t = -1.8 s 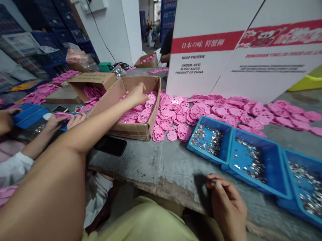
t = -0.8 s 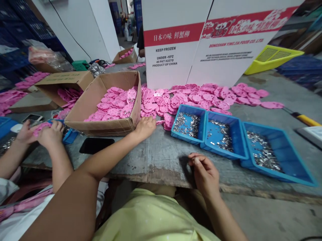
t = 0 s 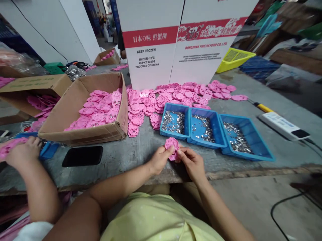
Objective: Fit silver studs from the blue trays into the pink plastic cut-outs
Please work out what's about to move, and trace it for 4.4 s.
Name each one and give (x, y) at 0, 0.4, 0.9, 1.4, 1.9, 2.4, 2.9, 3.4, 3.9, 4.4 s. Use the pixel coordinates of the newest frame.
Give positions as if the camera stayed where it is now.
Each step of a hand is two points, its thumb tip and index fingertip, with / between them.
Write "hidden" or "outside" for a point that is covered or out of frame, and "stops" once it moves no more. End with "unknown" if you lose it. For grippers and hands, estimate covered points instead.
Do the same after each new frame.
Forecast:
pink plastic cut-out: (172, 148) (169, 147) (168, 145) (166, 144) (161, 139) (162, 138) (162, 137) (165, 137) (167, 139) (168, 140)
small silver stud: hidden hidden hidden hidden (173, 125) (169, 145) (169, 144) (173, 142) stops
left hand: (176, 144)/(179, 148) (171, 144)/(173, 146) (170, 141)/(171, 144) (168, 139)/(169, 143) (165, 138)/(163, 138) (171, 144)/(165, 140) (169, 144)/(163, 138) (164, 134)/(168, 136) (169, 142)/(170, 131) (174, 147)/(170, 133)
right hand: (178, 150)/(177, 152) (175, 126)/(171, 125) (176, 123)/(173, 123) (178, 120)/(175, 121) (170, 123)/(176, 125) (170, 144)/(171, 148) (168, 145)/(172, 148) (173, 141)/(175, 146) (176, 141)/(178, 147) (174, 142)/(176, 147)

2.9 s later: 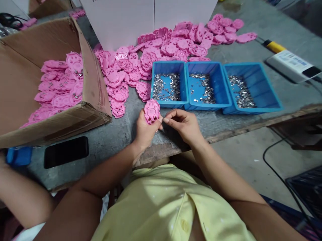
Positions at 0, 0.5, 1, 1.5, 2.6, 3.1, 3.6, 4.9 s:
pink plastic cut-out: (152, 112) (156, 111) (160, 113) (162, 114) stops
small silver stud: (163, 119) (167, 116) stops
left hand: (163, 119)/(154, 112) (154, 108)/(160, 109) (163, 117)/(161, 102) (169, 123)/(162, 105) (172, 129)/(164, 109) (172, 128)/(164, 109) stops
right hand: (162, 121)/(167, 122) (167, 114)/(170, 119) (170, 114)/(174, 120) (169, 115)/(171, 121) (169, 115)/(172, 121) (170, 114)/(170, 120) stops

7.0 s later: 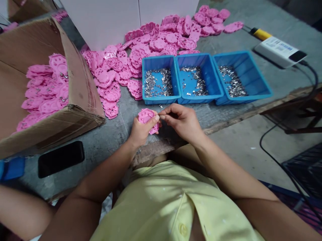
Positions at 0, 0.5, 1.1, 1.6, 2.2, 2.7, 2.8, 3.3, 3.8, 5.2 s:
pink plastic cut-out: (148, 120) (148, 118) (151, 124) (152, 125) (151, 123) (149, 115) (149, 114) (150, 113) (142, 111) (146, 113)
left hand: (163, 117)/(156, 117) (152, 121)/(150, 109) (171, 138)/(153, 117) (171, 137)/(154, 116) (169, 134)/(154, 114) (162, 123)/(155, 106) (160, 119)/(155, 104) (159, 116)/(149, 106) (144, 114)/(141, 101) (158, 117)/(147, 110)
right hand: (160, 116)/(160, 118) (162, 113)/(167, 118) (159, 123)/(162, 128) (157, 123)/(162, 128) (155, 122)/(164, 123) (158, 116)/(163, 120) (159, 115)/(163, 119) (159, 120)/(163, 122) (167, 109)/(164, 105) (153, 117)/(159, 119)

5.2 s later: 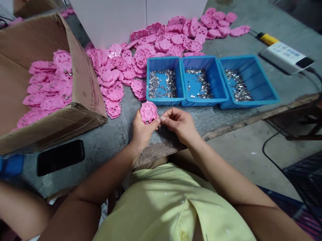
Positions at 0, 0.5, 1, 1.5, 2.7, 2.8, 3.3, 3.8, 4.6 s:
small silver stud: hidden hidden hidden hidden (163, 122) (163, 122) (161, 121) (157, 118) hidden
left hand: (162, 118)/(151, 111) (160, 114)/(150, 109) (162, 115)/(154, 110) (162, 115)/(154, 111) (166, 120)/(157, 115) (166, 121)/(157, 115) (162, 120)/(151, 113) (160, 119)/(149, 112) (154, 112)/(155, 107)
right hand: (157, 118)/(163, 120) (170, 87)/(171, 83) (193, 82)/(189, 82) (196, 82)/(193, 82) (164, 121)/(165, 123) (164, 122)/(165, 124) (161, 121)/(164, 121) (156, 118)/(160, 123) (166, 114)/(170, 119)

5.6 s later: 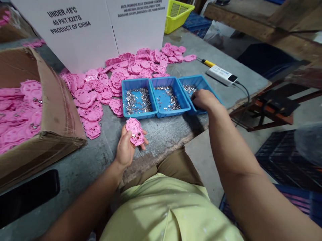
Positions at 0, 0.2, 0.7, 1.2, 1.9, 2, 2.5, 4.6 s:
left hand: (133, 129)/(136, 127) (133, 129)/(136, 127) (133, 130)/(136, 127) (143, 133)/(132, 127) (142, 133)/(131, 129) (133, 129)/(132, 127) (138, 134)/(132, 117) (142, 138)/(136, 124)
right hand: (192, 103)/(190, 103) (192, 100)/(192, 101) (195, 95)/(194, 95) (141, 134)/(144, 133) (138, 135)/(145, 136) (139, 132)/(146, 135) (143, 129)/(148, 133) unknown

